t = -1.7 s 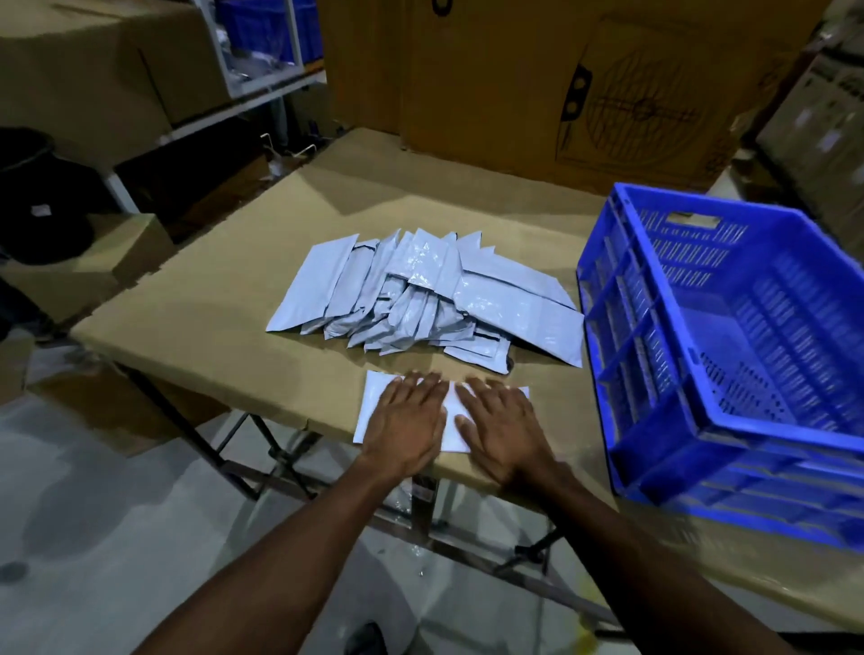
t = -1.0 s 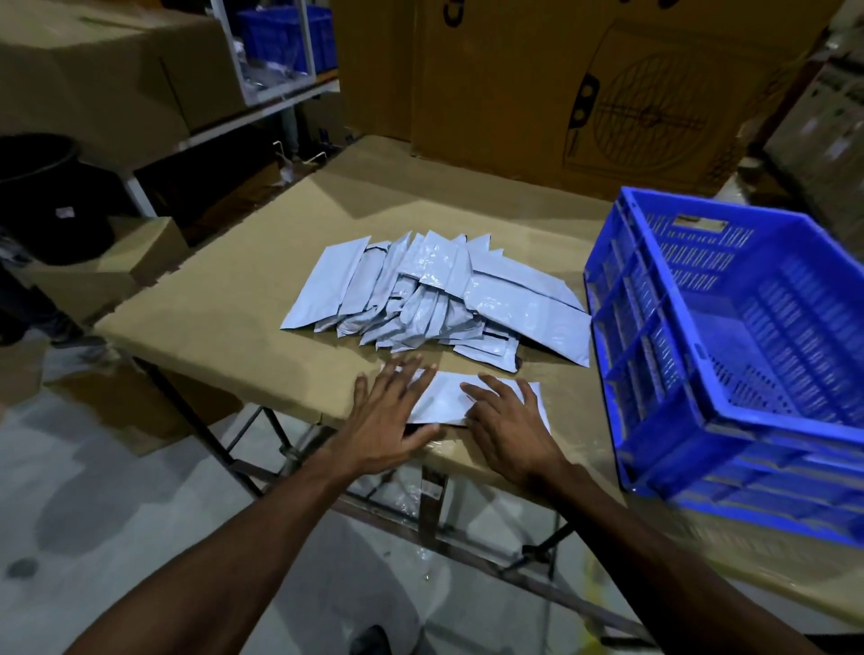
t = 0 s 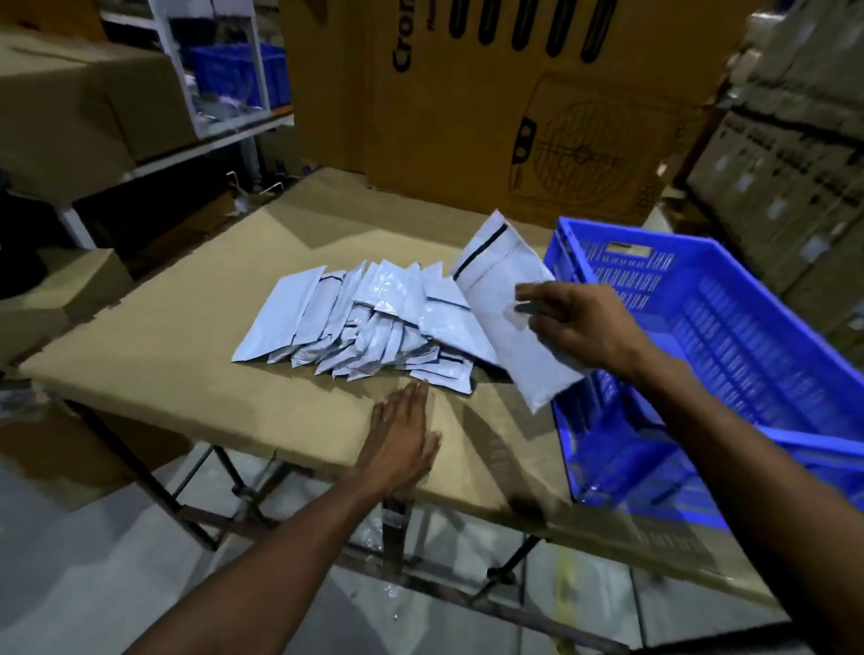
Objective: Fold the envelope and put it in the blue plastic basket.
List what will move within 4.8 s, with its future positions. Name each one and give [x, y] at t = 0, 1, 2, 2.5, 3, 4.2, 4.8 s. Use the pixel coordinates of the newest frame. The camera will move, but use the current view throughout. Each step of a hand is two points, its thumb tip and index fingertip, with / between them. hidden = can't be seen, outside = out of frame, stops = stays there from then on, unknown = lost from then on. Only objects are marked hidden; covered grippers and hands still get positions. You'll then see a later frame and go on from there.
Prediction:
white plastic envelope: [520, 311] [650, 360] [631, 362] hidden hidden hidden hidden
white plastic envelope: [448, 293] [448, 293] [448, 293] [448, 293] [481, 302] [435, 436] [428, 437]
left hand: [438, 428]/[418, 383] [501, 427]/[484, 400] [496, 428]/[481, 405] [421, 422]/[409, 400] [422, 420]/[409, 391] [404, 439]/[382, 429] [402, 431]/[392, 426]
right hand: [539, 321]/[522, 294] [652, 362]/[625, 335] [640, 304]/[640, 290] [493, 296]/[493, 287] [481, 311]/[478, 310] [442, 444]/[437, 415] [442, 439]/[433, 415]

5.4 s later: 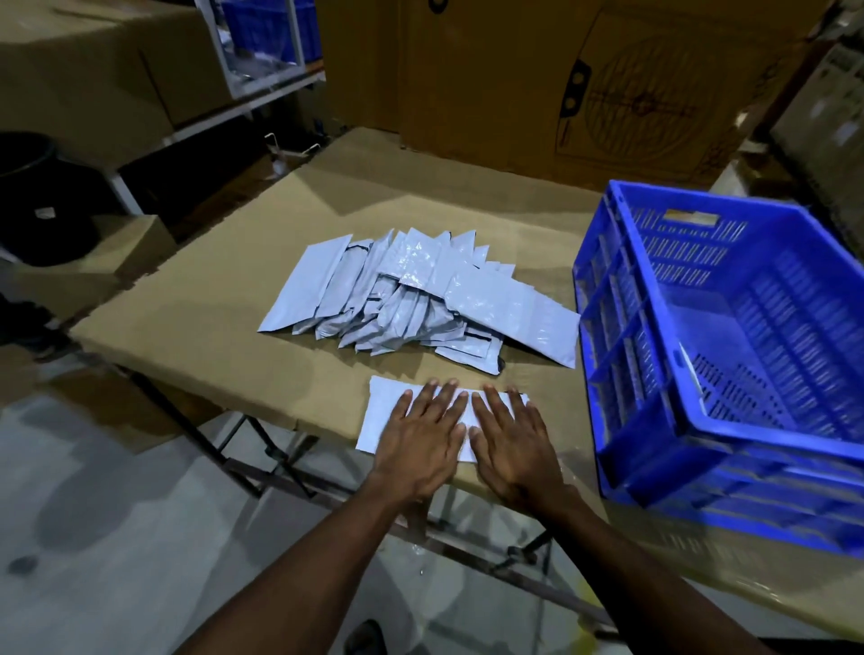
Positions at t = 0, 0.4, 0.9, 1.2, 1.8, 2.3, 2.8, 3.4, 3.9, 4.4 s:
white plastic envelope: [445, 421] [443, 423] [440, 421] [447, 423] [448, 422] [446, 424] [436, 401] [447, 357] [654, 250] [744, 315]
left hand: [458, 426]/[458, 395] [410, 424]/[404, 382] [408, 426]/[400, 384] [420, 410]/[406, 375] [423, 430]/[422, 387] [425, 432]/[425, 386] [409, 421]/[425, 398] [402, 398]/[375, 347] [492, 423]/[484, 381] [525, 416]/[509, 384]
right hand: [479, 433]/[482, 405] [476, 433]/[479, 399] [450, 435]/[458, 394] [481, 420]/[490, 391] [470, 434]/[488, 403] [459, 465]/[464, 412] [468, 426]/[462, 420] [494, 388]/[475, 377] [687, 272]/[663, 242] [755, 334]/[734, 312]

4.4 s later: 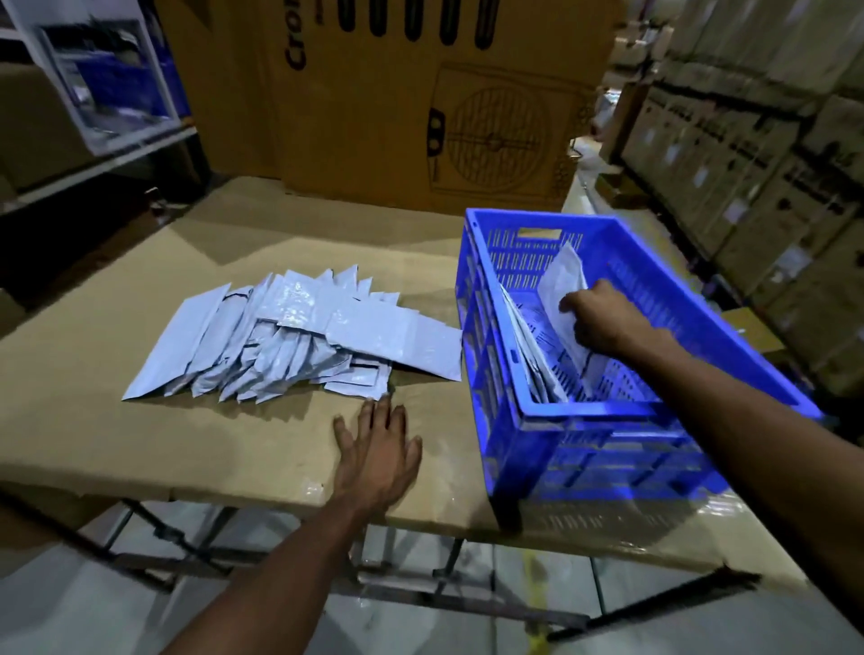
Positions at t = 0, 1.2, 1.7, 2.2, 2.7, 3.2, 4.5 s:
white plastic envelope: [570, 311] [548, 359] hidden hidden hidden hidden hidden
white plastic envelope: [396, 335] [396, 335] [395, 335] [388, 359] [368, 438] [337, 446] [333, 451]
left hand: [415, 435]/[400, 407] [398, 443]/[391, 420] [333, 430]/[315, 395] [336, 433]/[303, 370] [284, 487]/[299, 424] [310, 446]/[311, 428] [298, 453]/[306, 418]
right hand: [585, 325]/[570, 309] [516, 264]/[509, 260] [376, 357]/[372, 318] [385, 382]/[372, 343] [377, 472]/[365, 433] [334, 449]/[341, 416] [341, 459]/[350, 423]

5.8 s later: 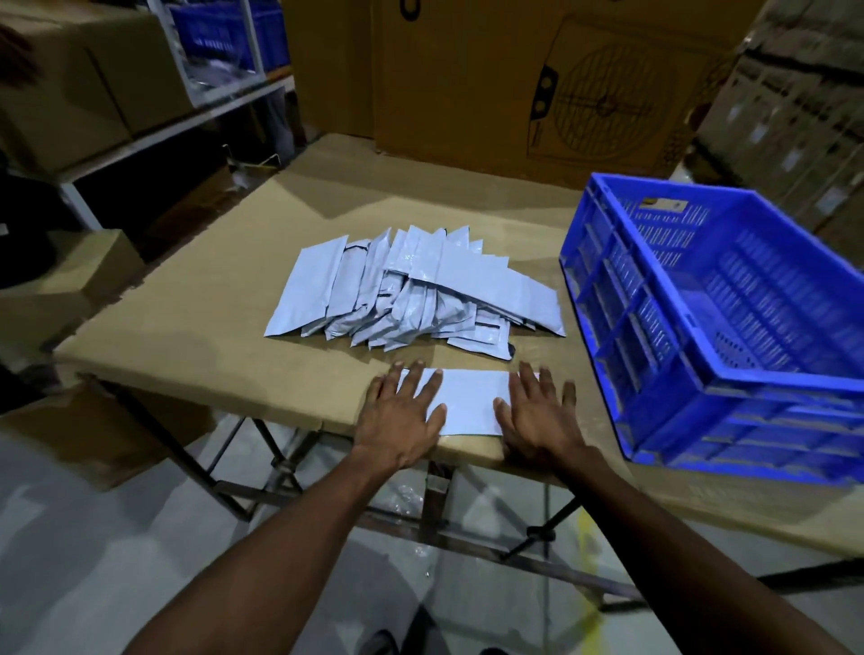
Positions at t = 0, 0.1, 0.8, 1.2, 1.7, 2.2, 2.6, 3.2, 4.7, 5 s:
white plastic envelope: [467, 401] [462, 401] [467, 398] [479, 383] [475, 361] [632, 250] [783, 219] [731, 320] [700, 318] [714, 330]
left hand: [441, 403]/[436, 368] [442, 405]/[436, 369] [442, 402]/[438, 363] [430, 406]/[451, 369] [445, 380]/[420, 334] [513, 398]/[497, 353] [557, 389]/[539, 349] [552, 387]/[531, 365] [551, 389]/[533, 373] [530, 392]/[518, 366]
right hand: [499, 397]/[512, 368] [476, 396]/[481, 366] [481, 430]/[479, 418] [501, 408]/[486, 378] [509, 384]/[489, 370] [643, 258]/[624, 215] [768, 245]/[743, 202] [713, 329]/[685, 287] [677, 299]/[676, 271] [674, 230]/[666, 215]

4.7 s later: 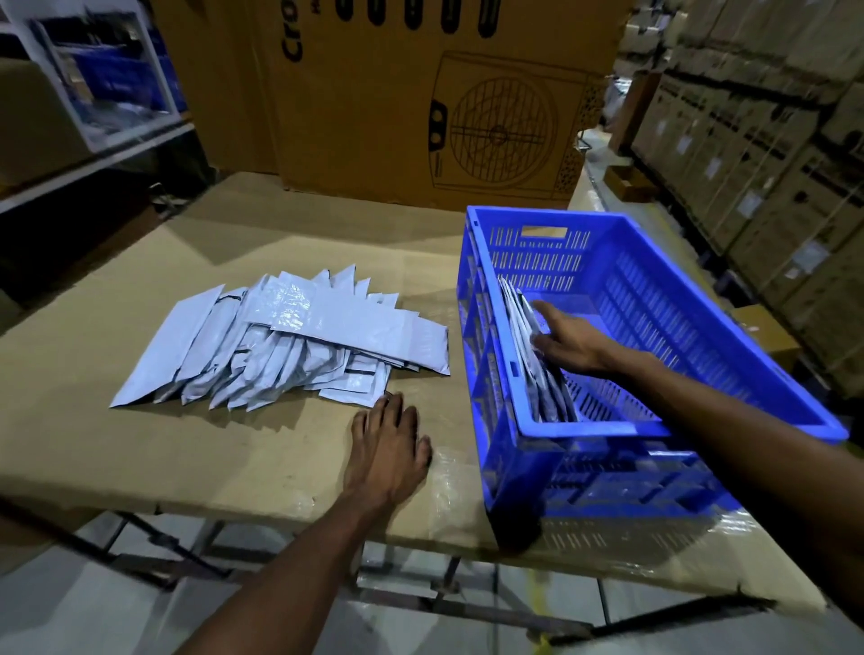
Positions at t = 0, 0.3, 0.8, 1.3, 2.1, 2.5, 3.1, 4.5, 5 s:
white plastic envelope: [382, 330] [382, 330] [376, 329] [405, 343] [346, 448] [333, 453] [341, 456] [331, 452] [338, 454]
left hand: [421, 439]/[410, 420] [398, 444]/[392, 415] [334, 435]/[322, 397] [338, 431]/[326, 386] [283, 483]/[294, 452] [338, 446]/[343, 426] [338, 462]/[344, 422] [300, 463]/[318, 416] [297, 464]/[297, 421]
right hand: [535, 336]/[539, 305] [500, 273]/[503, 255] [360, 336]/[369, 319] [387, 359]/[377, 327] [368, 478]/[348, 438] [361, 444]/[365, 425] [363, 456]/[365, 429] [352, 454]/[361, 435] [355, 469]/[369, 430]

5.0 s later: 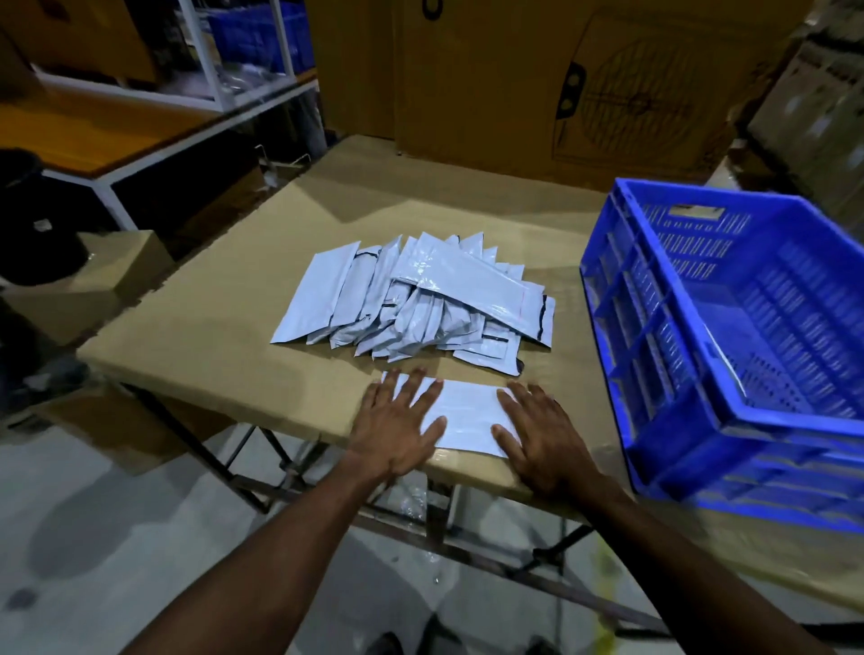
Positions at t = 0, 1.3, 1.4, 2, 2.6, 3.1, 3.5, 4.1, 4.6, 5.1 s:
white plastic envelope: [464, 415] [462, 396] [465, 400] [571, 284] [789, 246] [739, 327] [724, 334] [719, 339] [740, 364] hidden
left hand: [442, 416]/[436, 377] [422, 416]/[439, 385] [416, 413]/[442, 383] [471, 410]/[450, 362] [571, 408]/[555, 369] [568, 407]/[548, 379] [566, 408]/[550, 382] [566, 408]/[550, 383] [543, 417]/[533, 388] [459, 395]/[446, 364]
right hand: [498, 429]/[504, 395] [484, 441]/[469, 430] [481, 450]/[471, 450] [594, 301]/[580, 282] [795, 269]/[777, 254] [733, 360]/[716, 339] [727, 351]/[695, 304] [713, 346]/[685, 298] [716, 273]/[704, 254] [527, 279]/[532, 266]

